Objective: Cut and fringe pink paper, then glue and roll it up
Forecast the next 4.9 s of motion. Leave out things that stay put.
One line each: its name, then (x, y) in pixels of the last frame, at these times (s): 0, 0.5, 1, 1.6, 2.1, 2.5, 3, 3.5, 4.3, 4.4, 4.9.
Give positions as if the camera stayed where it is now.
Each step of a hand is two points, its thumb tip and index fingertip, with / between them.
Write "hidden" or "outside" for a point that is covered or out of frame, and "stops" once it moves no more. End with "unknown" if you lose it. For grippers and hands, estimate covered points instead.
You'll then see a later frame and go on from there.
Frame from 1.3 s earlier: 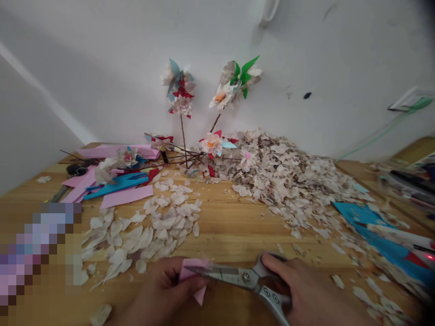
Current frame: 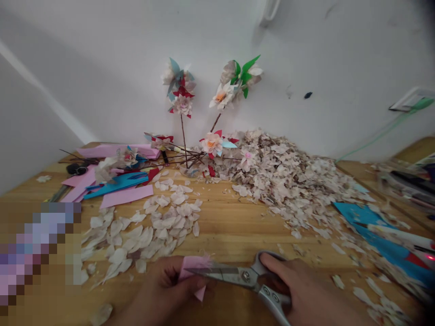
right hand: (280, 317)/(267, 290) (279, 314)/(266, 288) (277, 309)/(263, 278) (275, 299)/(261, 278) (275, 319)/(264, 286) (277, 325)/(266, 286) (278, 324)/(267, 283) outside/(260, 276) outside/(264, 279) outside/(262, 275) outside/(266, 285)

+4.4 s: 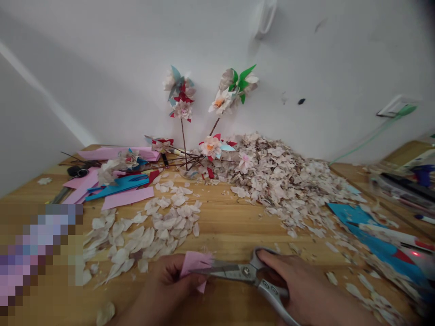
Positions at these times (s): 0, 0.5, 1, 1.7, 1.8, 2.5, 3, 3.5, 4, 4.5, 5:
small folded pink paper: (196, 267) (196, 267) (197, 268) (195, 264) (195, 264) (196, 263) (196, 262) (196, 264) (195, 259) (196, 261) (194, 257)
left hand: (206, 275)/(206, 289) (205, 273)/(205, 287) (211, 275)/(209, 288) (204, 270)/(205, 284) (204, 271)/(203, 285) (207, 271)/(205, 285) (204, 273)/(207, 285) (205, 271)/(207, 285) (203, 267)/(204, 279) (204, 269)/(203, 282) (206, 270)/(209, 276)
right hand: outside/(260, 273) (268, 325)/(264, 283) outside/(264, 283) outside/(259, 275) outside/(260, 277) (273, 322)/(264, 275) outside/(261, 274) outside/(264, 278) outside/(258, 273) outside/(264, 277) outside/(260, 270)

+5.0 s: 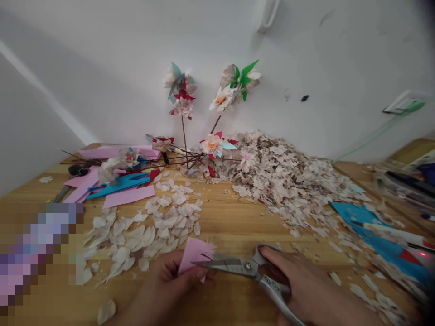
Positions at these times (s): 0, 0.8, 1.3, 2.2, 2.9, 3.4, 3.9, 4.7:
right hand: outside/(262, 270) outside/(266, 277) outside/(267, 281) (268, 318)/(262, 272) (271, 310)/(268, 280) (267, 319)/(266, 275) (271, 323)/(263, 267) (265, 324)/(260, 273)

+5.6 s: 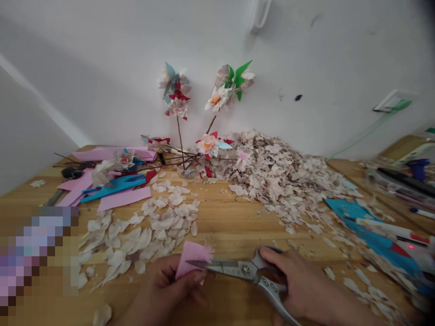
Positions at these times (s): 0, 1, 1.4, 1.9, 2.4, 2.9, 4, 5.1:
left hand: (207, 271)/(208, 281) (203, 270)/(205, 276) (205, 268)/(207, 274) (203, 268)/(205, 272) (201, 268)/(208, 272) (203, 268)/(206, 274) (200, 263)/(205, 269) (204, 267)/(208, 274)
right hand: (269, 317)/(264, 277) outside/(260, 274) (264, 323)/(263, 276) (270, 325)/(257, 266) (267, 314)/(257, 273) (264, 323)/(261, 276) (266, 321)/(257, 271) (270, 324)/(262, 271)

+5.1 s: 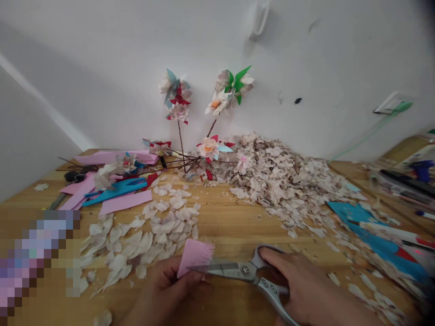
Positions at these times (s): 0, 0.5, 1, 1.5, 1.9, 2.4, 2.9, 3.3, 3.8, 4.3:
right hand: outside/(265, 276) outside/(263, 277) (267, 324)/(265, 280) (265, 324)/(260, 271) (264, 322)/(262, 276) (267, 303)/(266, 277) (272, 323)/(262, 273) outside/(262, 274) outside/(264, 277) outside/(258, 271)

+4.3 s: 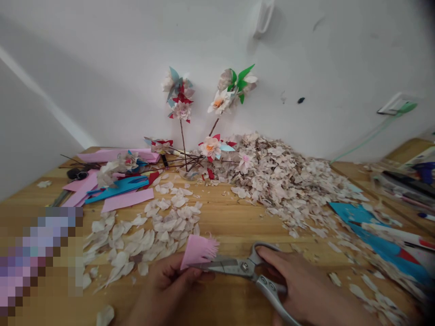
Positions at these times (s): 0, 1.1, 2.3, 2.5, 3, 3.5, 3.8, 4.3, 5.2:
small folded pink paper: (198, 252) (198, 252) (196, 247) (194, 247) (196, 243) (190, 245) (193, 248) (190, 239) (190, 238)
silver scissors: (247, 267) (246, 268) (239, 265) (239, 265) (238, 260) (241, 260) (242, 268) (238, 261) (238, 265)
left hand: (205, 268)/(210, 271) (204, 271)/(211, 275) (204, 266)/(207, 268) (204, 265)/(208, 257) (200, 260)/(205, 246) (197, 260)/(203, 250) (200, 266)/(205, 254) (198, 258)/(199, 252) (196, 258)/(200, 248)
right hand: outside/(259, 270) (262, 325)/(256, 267) (261, 311)/(261, 279) (264, 288)/(261, 279) (263, 281)/(261, 271) (268, 317)/(252, 260) (271, 298)/(254, 266) (265, 323)/(249, 265) outside/(247, 273)

